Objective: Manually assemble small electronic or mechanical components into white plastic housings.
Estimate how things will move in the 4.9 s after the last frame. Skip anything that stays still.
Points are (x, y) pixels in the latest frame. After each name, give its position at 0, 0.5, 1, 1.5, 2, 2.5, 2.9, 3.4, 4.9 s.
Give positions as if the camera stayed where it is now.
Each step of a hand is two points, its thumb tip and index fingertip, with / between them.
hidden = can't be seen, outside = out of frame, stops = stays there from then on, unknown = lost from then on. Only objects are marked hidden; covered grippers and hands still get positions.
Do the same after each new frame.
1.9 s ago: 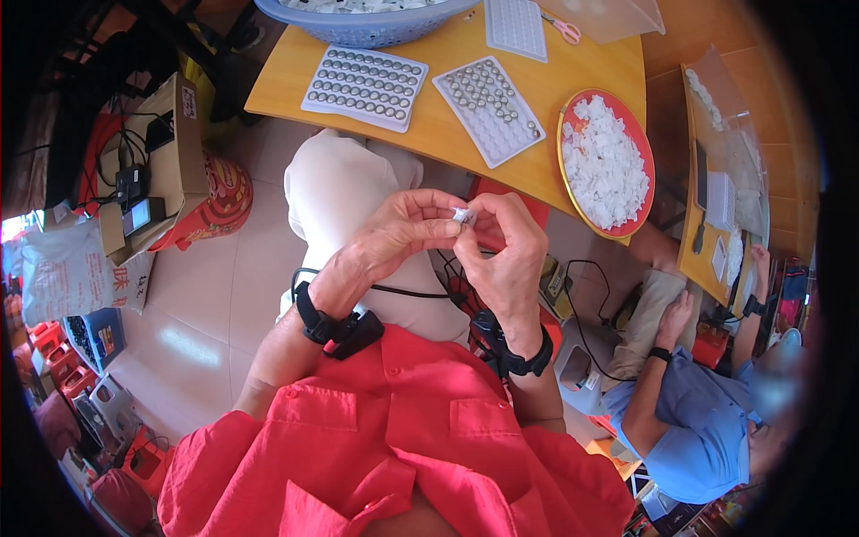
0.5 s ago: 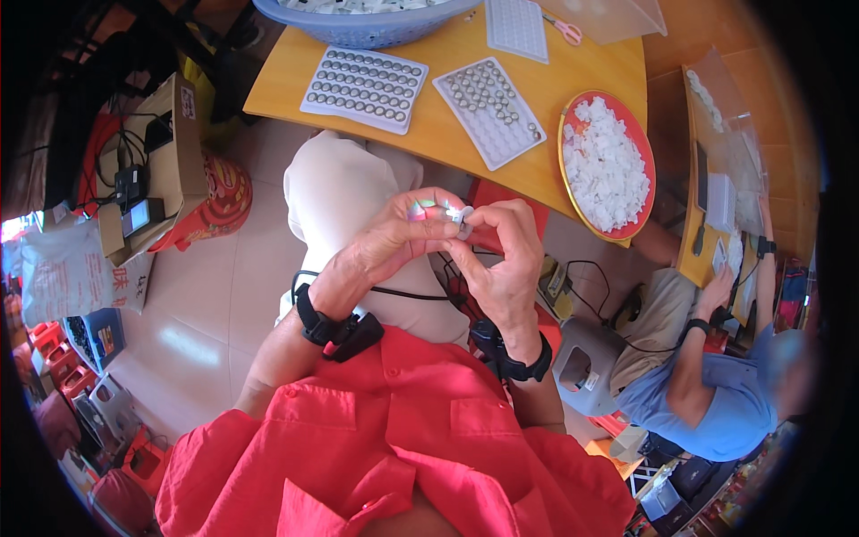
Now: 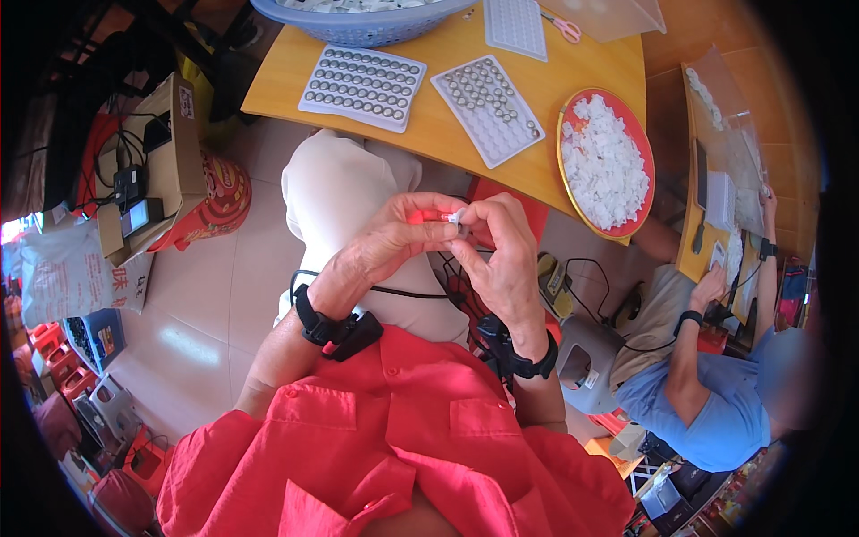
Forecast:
small white plastic cover: hidden hidden hidden hidden (604, 149) (524, 189) (455, 214) (483, 211) (454, 217)
left hand: (452, 228)/(465, 211) (456, 229)/(470, 210) (435, 234)/(454, 206) (434, 228)/(454, 205) (432, 226)/(453, 208) (432, 215)/(458, 195) (423, 209)/(450, 193) stops
right hand: (452, 242)/(470, 224) (453, 244)/(472, 219) (616, 178)/(620, 172) (588, 159)/(593, 152) (599, 159)/(601, 140) (528, 197)/(526, 176) (466, 218)/(464, 205) (491, 207)/(488, 196) (468, 218)/(465, 211)

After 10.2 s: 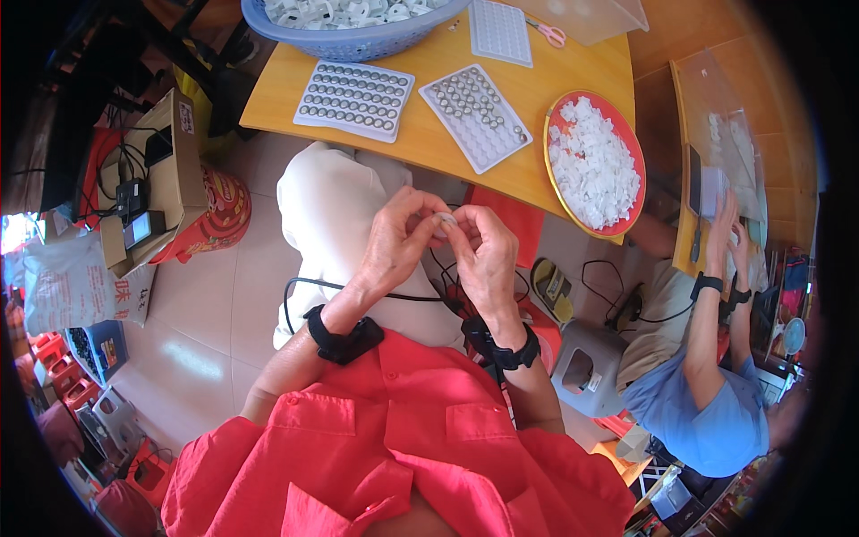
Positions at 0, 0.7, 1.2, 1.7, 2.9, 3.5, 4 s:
left hand: (436, 218)/(444, 214) (435, 216)/(443, 211) (437, 219)/(448, 206) (427, 224)/(434, 210) (450, 225)/(456, 213) (457, 232)/(466, 223) (458, 233)/(468, 225)
right hand: (446, 225)/(456, 221) (446, 223)/(453, 220) (453, 221)/(459, 212) (440, 222)/(448, 217) outside (429, 18)/(435, 12) outside

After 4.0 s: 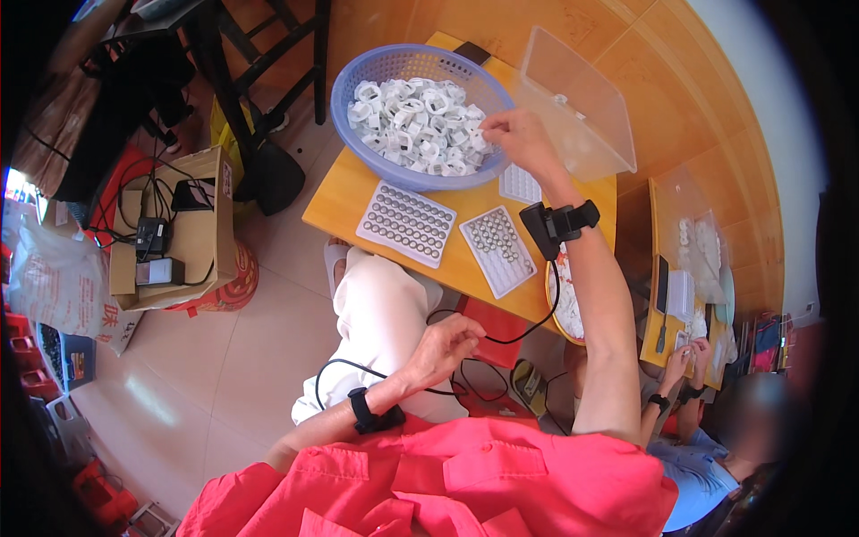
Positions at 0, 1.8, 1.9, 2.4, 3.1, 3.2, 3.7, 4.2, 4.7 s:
round white plastic housing: (476, 136) (460, 322) (457, 322) (461, 323) stops
silver button cell battery: hidden hidden hidden hidden (506, 256) (504, 257) (496, 277) (487, 301) (475, 328)
left hand: (473, 341)/(481, 335) (449, 304)/(467, 307) (446, 303)/(465, 307) (451, 305)/(468, 308) (453, 310)/(472, 312) stops
right hand: (487, 138)/(485, 134) (592, 301)/(595, 297) (594, 298)/(596, 294) (582, 287)/(582, 284) (510, 264)/(513, 255) (508, 265)/(511, 255) (507, 267)/(509, 261) (513, 270)/(512, 266) (481, 330)/(484, 324)

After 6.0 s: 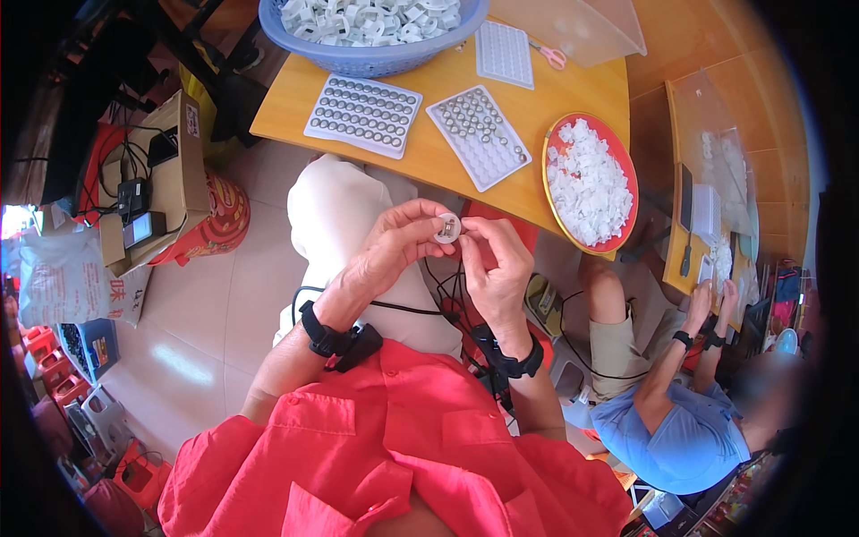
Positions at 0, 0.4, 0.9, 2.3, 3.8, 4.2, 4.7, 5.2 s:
silver button cell battery: (517, 149) (517, 149) (512, 152) hidden (452, 227) stops
right hand: (470, 234)/(469, 222) (534, 165)/(536, 159) (519, 158)/(522, 152) (483, 210)/(480, 200) (464, 231)/(466, 224) (461, 234)/(464, 227) unknown

